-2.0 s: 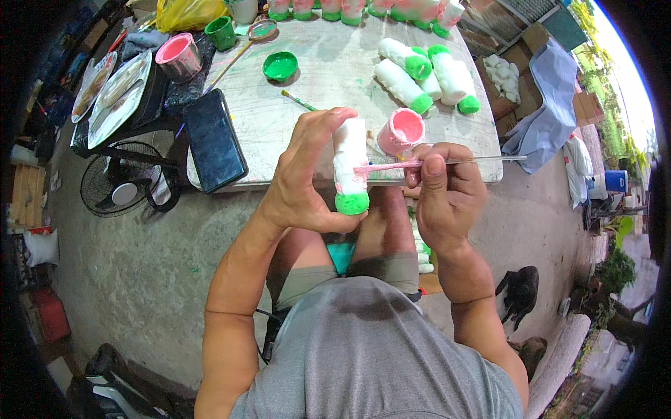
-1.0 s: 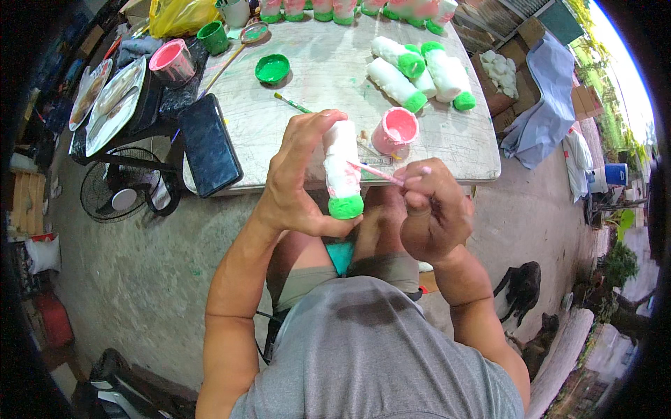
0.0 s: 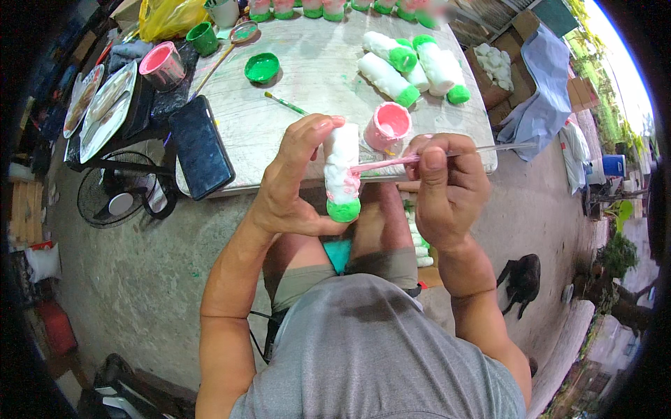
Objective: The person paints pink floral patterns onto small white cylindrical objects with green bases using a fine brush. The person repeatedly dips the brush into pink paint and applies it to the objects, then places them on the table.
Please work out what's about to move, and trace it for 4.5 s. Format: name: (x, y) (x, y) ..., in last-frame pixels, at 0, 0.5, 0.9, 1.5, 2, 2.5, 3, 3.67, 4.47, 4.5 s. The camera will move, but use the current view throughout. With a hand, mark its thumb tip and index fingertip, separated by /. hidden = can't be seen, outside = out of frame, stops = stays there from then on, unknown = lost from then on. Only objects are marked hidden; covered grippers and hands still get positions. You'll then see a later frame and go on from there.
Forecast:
fine paintbrush with pink-stained clear handle: (435, 156) (430, 169) (432, 164) (432, 160) (431, 105) (464, 143) (466, 153) (441, 166) (426, 211) (425, 212)
left hand: (347, 208)/(331, 119) (349, 210)/(331, 119) (347, 209)/(333, 121) (345, 208)/(339, 121) (346, 209)/(325, 107) (345, 212)/(322, 109) (343, 209)/(316, 107) (347, 210)/(321, 115) (362, 194)/(329, 122) (361, 193)/(325, 119)
right hand: (426, 149)/(419, 147) (422, 165)/(424, 159) (420, 156)/(417, 155) (427, 153)/(421, 153) (413, 116)/(415, 109) (462, 145)/(462, 136) (481, 154)/(469, 148) (461, 164)/(451, 161) (399, 194)/(414, 195) (397, 195)/(412, 196)

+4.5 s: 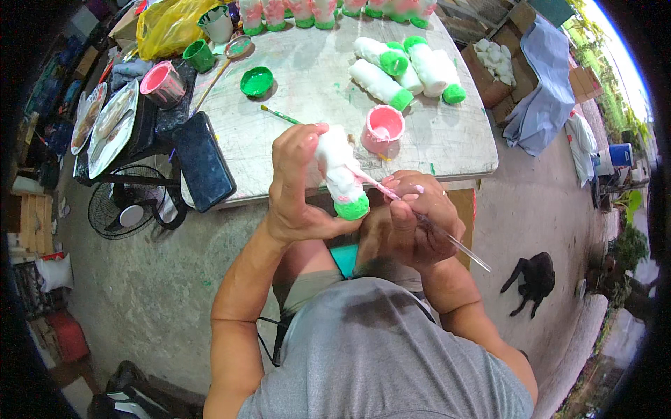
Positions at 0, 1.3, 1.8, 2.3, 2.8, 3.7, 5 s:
fine paintbrush with pink-stained clear handle: (418, 216) (433, 170) (437, 160) (440, 160) (443, 139) (441, 140) (435, 164)
white cylinder with green base and pink flowers: (341, 173) (341, 180) (340, 185) (341, 188) stops
left hand: (358, 199)/(314, 131) (357, 224)/(300, 133) (357, 232)/(299, 130) (354, 233)/(302, 132) (357, 229)/(315, 133) (358, 232)/(326, 137) (357, 219)/(336, 137)
right hand: (390, 201)/(404, 201) (419, 168)/(425, 158) (426, 159)/(428, 154) (422, 163)/(425, 152) (400, 140)/(407, 137) (416, 140)/(422, 135) (420, 156)/(424, 155)

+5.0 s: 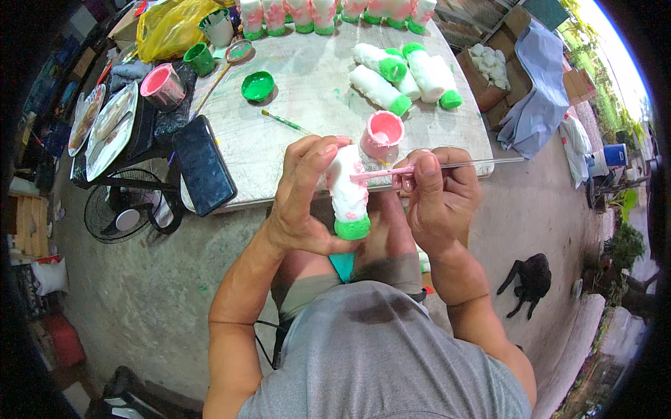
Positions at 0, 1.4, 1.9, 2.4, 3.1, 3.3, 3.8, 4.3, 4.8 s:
fine paintbrush with pink-stained clear handle: (435, 168) (447, 179) (441, 184) (460, 153) (443, 139) (462, 141) (440, 184) (441, 185) (447, 187)
white cylinder with green base and pink flowers: (348, 192) (353, 192) (353, 194) (344, 183) (346, 170) (347, 170) (351, 178) stops
left hand: (357, 222)/(339, 141) (369, 227)/(344, 142) (371, 228)/(343, 142) (362, 218)/(320, 129) (362, 208)/(320, 119) (362, 208)/(321, 119) (364, 203)/(330, 138) (369, 211)/(325, 136) (374, 218)/(321, 133)
right hand: (421, 160)/(424, 159) (444, 173)/(439, 174) (428, 174)/(431, 178) (449, 145)/(452, 147) (432, 141)/(436, 132) (453, 140)/(459, 133) (433, 178)/(440, 175) (431, 175)/(440, 176) (442, 180)/(451, 177)

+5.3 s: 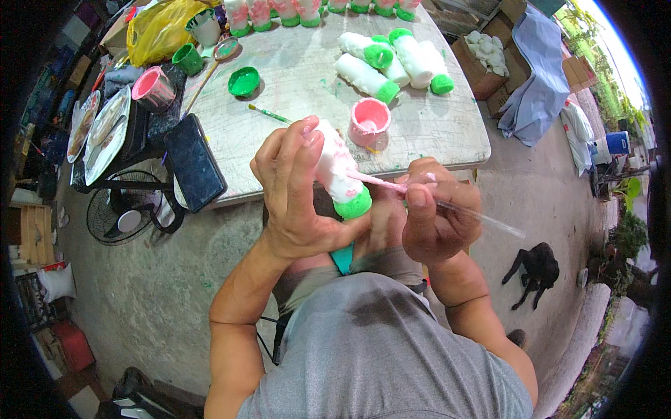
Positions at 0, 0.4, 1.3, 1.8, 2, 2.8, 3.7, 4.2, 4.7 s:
fine paintbrush with pink-stained clear handle: (432, 201) (433, 209) (437, 197) (438, 177) (439, 166) (441, 159) (424, 232) (452, 175) (451, 181)
white cylinder with green base and pink flowers: (339, 170) (339, 172) (343, 175) (350, 179) (352, 182) (355, 188) (353, 184) (358, 187) (356, 195)
left hand: (360, 196)/(315, 127) (359, 199)/(313, 121) (363, 206)/(320, 122) (358, 207)/(333, 123) (357, 214)/(344, 128) (353, 220)/(352, 130) (363, 219)/(334, 123) (367, 220)/(340, 129) (368, 225)/(339, 135)
right hand: (408, 191)/(428, 185) (412, 197)/(431, 195) (416, 188)/(433, 185) (432, 172)/(439, 165) (433, 160)/(437, 156) (426, 153)/(428, 153) (390, 228)/(414, 220) (439, 174)/(446, 169) (443, 176)/(448, 174)

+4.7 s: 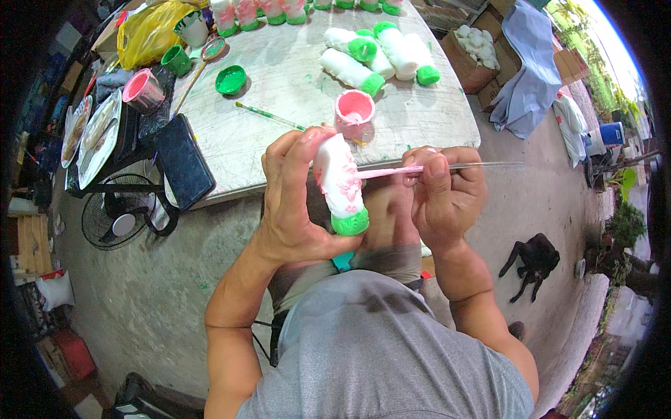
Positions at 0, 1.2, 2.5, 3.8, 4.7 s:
fine paintbrush with pink-stained clear handle: (438, 168) (444, 188) (438, 204) (448, 165) (359, 38)
white cylinder with green base and pink flowers: (342, 184) (344, 178) (338, 167) (342, 182) (315, 94)
left hand: (357, 216)/(321, 124) (361, 216)/(322, 118) (355, 207)/(302, 108) (360, 234)/(323, 126) (303, 132)/(299, 68)
right hand: (430, 162)/(435, 161) (433, 185)/(440, 177) (428, 206)/(434, 194) (442, 208)/(428, 175) (352, 58)/(324, 27)

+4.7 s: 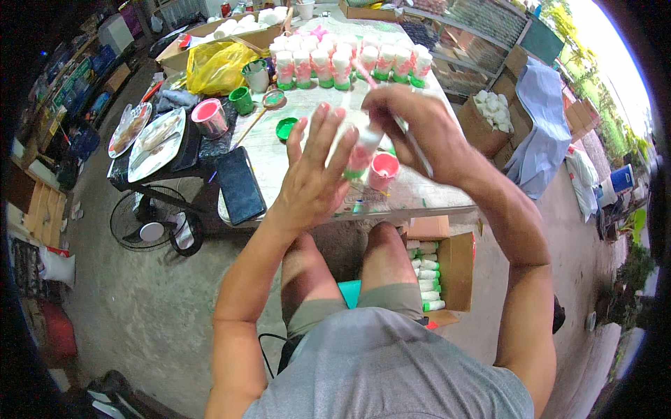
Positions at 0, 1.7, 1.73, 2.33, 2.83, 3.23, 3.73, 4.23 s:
fine paintbrush with pink-stained clear handle: (394, 115) (421, 98) (427, 93) (438, 206) (458, 166) (408, 156) (444, 165) (463, 167)
white cylinder with green base and pink flowers: (362, 152) (366, 70) stops
white cylinder with green base: hidden (387, 100) (390, 97) (366, 160) (344, 180) (346, 183) (351, 188) (352, 190)
left hand: (345, 181)/(353, 132) (344, 173)/(324, 136) (344, 172)/(324, 134) (402, 196)/(320, 115) (352, 210)/(324, 139) (355, 212)/(321, 142) (355, 218)/(330, 147) (356, 221)/(334, 152)
right hand: (388, 129)/(372, 105) (407, 114)/(402, 91) (410, 107)/(406, 83) (418, 191)/(392, 168) (452, 162)/(445, 157) (393, 165)/(399, 162) (438, 163)/(441, 162) (472, 161)/(459, 158)

